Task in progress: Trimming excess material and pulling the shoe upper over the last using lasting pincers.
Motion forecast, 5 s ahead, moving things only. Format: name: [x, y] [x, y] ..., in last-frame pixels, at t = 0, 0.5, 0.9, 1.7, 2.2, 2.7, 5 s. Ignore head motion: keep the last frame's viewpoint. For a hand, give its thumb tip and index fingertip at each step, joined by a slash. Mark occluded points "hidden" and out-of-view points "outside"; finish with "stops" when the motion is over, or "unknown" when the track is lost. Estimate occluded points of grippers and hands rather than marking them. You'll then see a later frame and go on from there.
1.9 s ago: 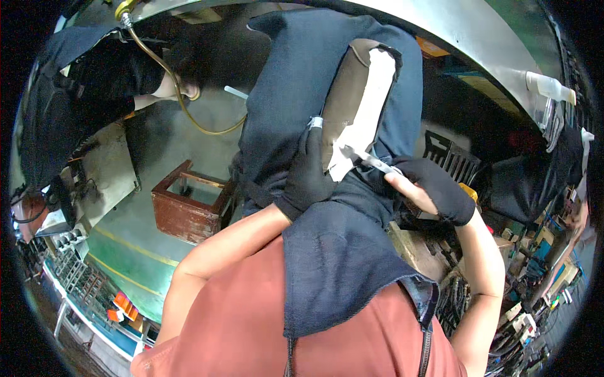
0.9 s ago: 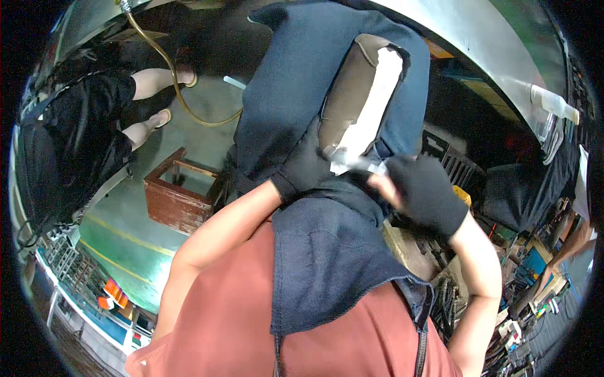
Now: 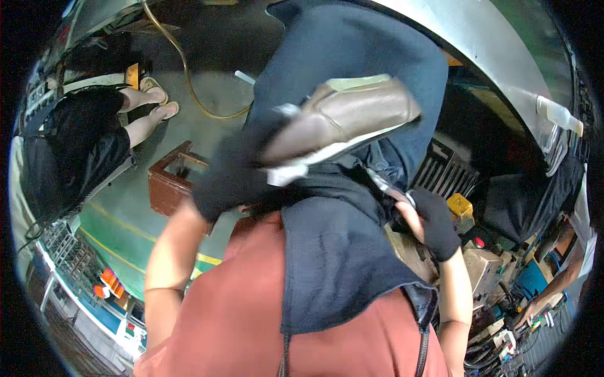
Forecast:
metal lasting pincers: [385, 187] [403, 172] [395, 159] [338, 169] [339, 172] [394, 168] [345, 148]
brown shoe on a last: [340, 121] [368, 108] [374, 105] [359, 86] [369, 93] [364, 96] [364, 91]
left hand: [295, 160]/[281, 109] [341, 122]/[341, 81] [349, 110]/[344, 83] [339, 113]/[340, 79] [343, 108]/[348, 82] [353, 111]/[356, 83] [360, 140]/[364, 107]
right hand: [396, 204]/[405, 202] [403, 195]/[404, 206] [404, 178]/[412, 187] [363, 182]/[374, 170] [370, 175]/[384, 164] [402, 187]/[408, 188] [366, 160]/[380, 147]

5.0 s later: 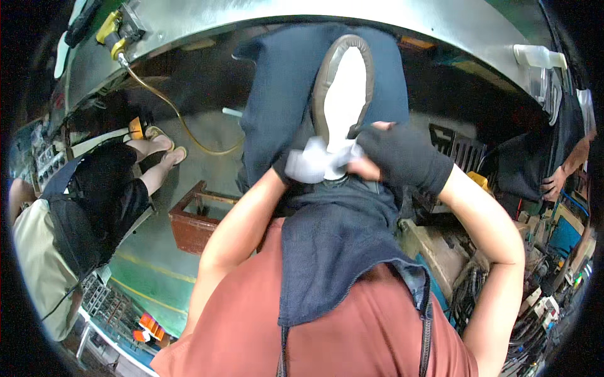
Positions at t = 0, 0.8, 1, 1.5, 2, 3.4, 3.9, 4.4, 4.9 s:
metal lasting pincers: [335, 158] [383, 143] [390, 145] hidden hidden [390, 111] [373, 121] [384, 144] [378, 126]
black shoe on a last: hidden hidden hidden hidden hidden [339, 85] [336, 102] [347, 104] [332, 108]
left hand: [349, 148]/[347, 117] outside outside outside outside [301, 23]/[344, 42] [321, 38]/[352, 46] [369, 73]/[377, 55] [337, 44]/[351, 53]
right hand: [356, 165]/[367, 150] [395, 148]/[376, 176] [398, 153]/[379, 176] unknown

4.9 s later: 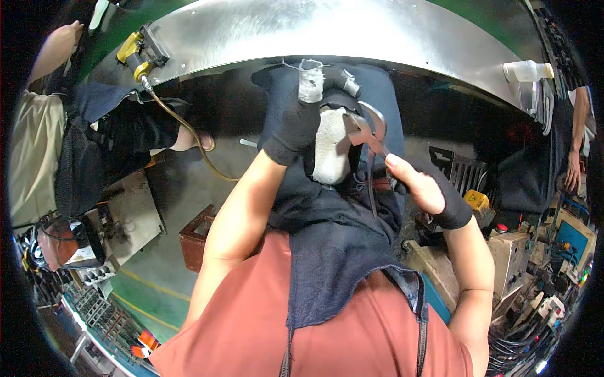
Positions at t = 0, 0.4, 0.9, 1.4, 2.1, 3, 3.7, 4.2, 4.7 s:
metal lasting pincers: [374, 151] [365, 150] [355, 142] [337, 153] hidden [368, 112] [379, 119] [364, 176] [352, 171]
black shoe on a last: [332, 138] [334, 147] [332, 145] [326, 143] [300, 193] [332, 145] [337, 141] [341, 138] [338, 129]
left hand: [337, 83]/[349, 90] [341, 89]/[361, 88] [334, 83]/[348, 85] [307, 102]/[335, 91] [335, 224]/[301, 175] [331, 139]/[321, 114] [331, 120]/[312, 98] [317, 175]/[316, 166] [327, 175]/[318, 158]
right hand: [391, 161]/[374, 158] [381, 154]/[366, 177] [361, 152]/[354, 153] [334, 176]/[332, 179] [352, 259]/[334, 236] [375, 111]/[378, 135] [388, 137]/[411, 138] [379, 186]/[383, 186] [372, 190]/[383, 176]

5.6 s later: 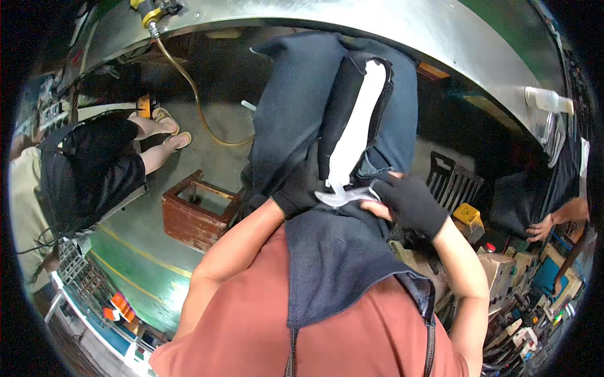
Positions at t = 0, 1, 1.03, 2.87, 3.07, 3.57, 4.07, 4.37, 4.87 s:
metal lasting pincers: [353, 195] [371, 155] [371, 149] [330, 223] [381, 161] [329, 194] [391, 144] [410, 170] [404, 162]
black shoe on a last: [355, 118] [376, 122] [372, 118] [370, 118] [363, 119] [373, 117] [364, 117] [358, 118] outside
left hand: [344, 182]/[325, 134] [356, 167]/[340, 121] [355, 164]/[337, 118] [340, 119]/[348, 102] [339, 125]/[342, 100] [386, 155]/[365, 90] [367, 155]/[355, 85] [372, 140]/[359, 84] [421, 8]/[417, 2]
right hand: [369, 201]/[383, 191] [388, 167]/[402, 166] [389, 160]/[404, 159] [355, 210]/[366, 194] [391, 178]/[399, 180] [357, 208]/[372, 189] [396, 166]/[394, 171] [410, 181]/[384, 198] [405, 165]/[384, 175]

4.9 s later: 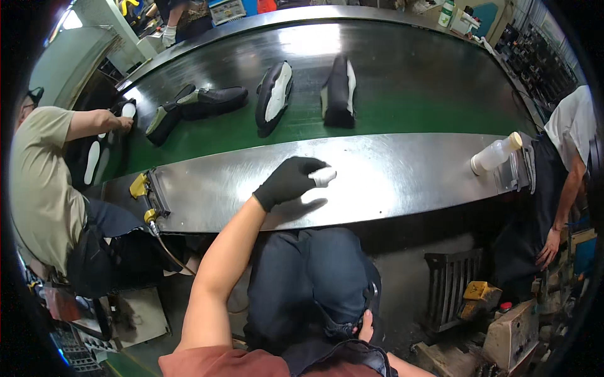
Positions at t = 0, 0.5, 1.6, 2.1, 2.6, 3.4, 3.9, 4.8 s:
metal lasting pincers: [370, 300] [367, 299] [345, 264] [302, 287] [299, 285] [301, 288] [307, 288] [317, 287]
black shoe on a last: [274, 96] [268, 90] [301, 284] [288, 290] [285, 293] [285, 297] [291, 342] [310, 290]
left hand: [328, 182]/[328, 170] [277, 107]/[259, 88] [295, 249]/[295, 240] [264, 234]/[301, 248] [258, 243]/[292, 254] [271, 254]/[298, 261] [267, 311]/[297, 301] [309, 304]/[288, 276]
right hand: [370, 302]/[355, 315] [373, 273]/[358, 282] [346, 280]/[336, 290] [314, 291]/[296, 302] [298, 302]/[298, 310] [298, 303]/[299, 308] [334, 364]/[331, 351] [324, 297]/[349, 290]

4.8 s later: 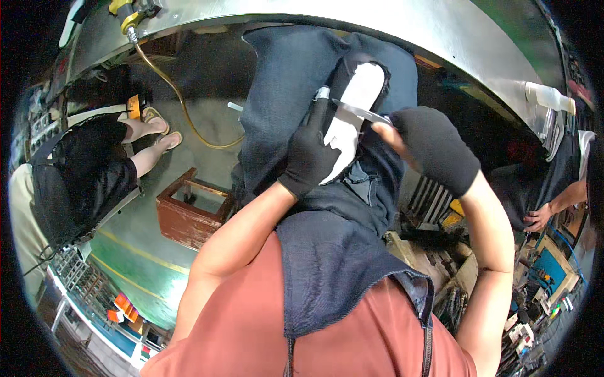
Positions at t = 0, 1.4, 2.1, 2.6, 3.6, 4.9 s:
metal lasting pincers: [363, 114] [366, 160] [374, 151] [393, 169] [305, 237] [380, 141]
left hand: [340, 138]/[322, 93] [327, 183]/[318, 147] [309, 184]/[301, 137] [341, 152]/[323, 113] [344, 121]/[327, 85] [332, 97]/[342, 90]
right hand: [376, 129]/[400, 132] [369, 177]/[383, 180] [381, 175]/[387, 173] [402, 190]/[402, 197] [345, 229]/[357, 206] [392, 160]/[400, 165]

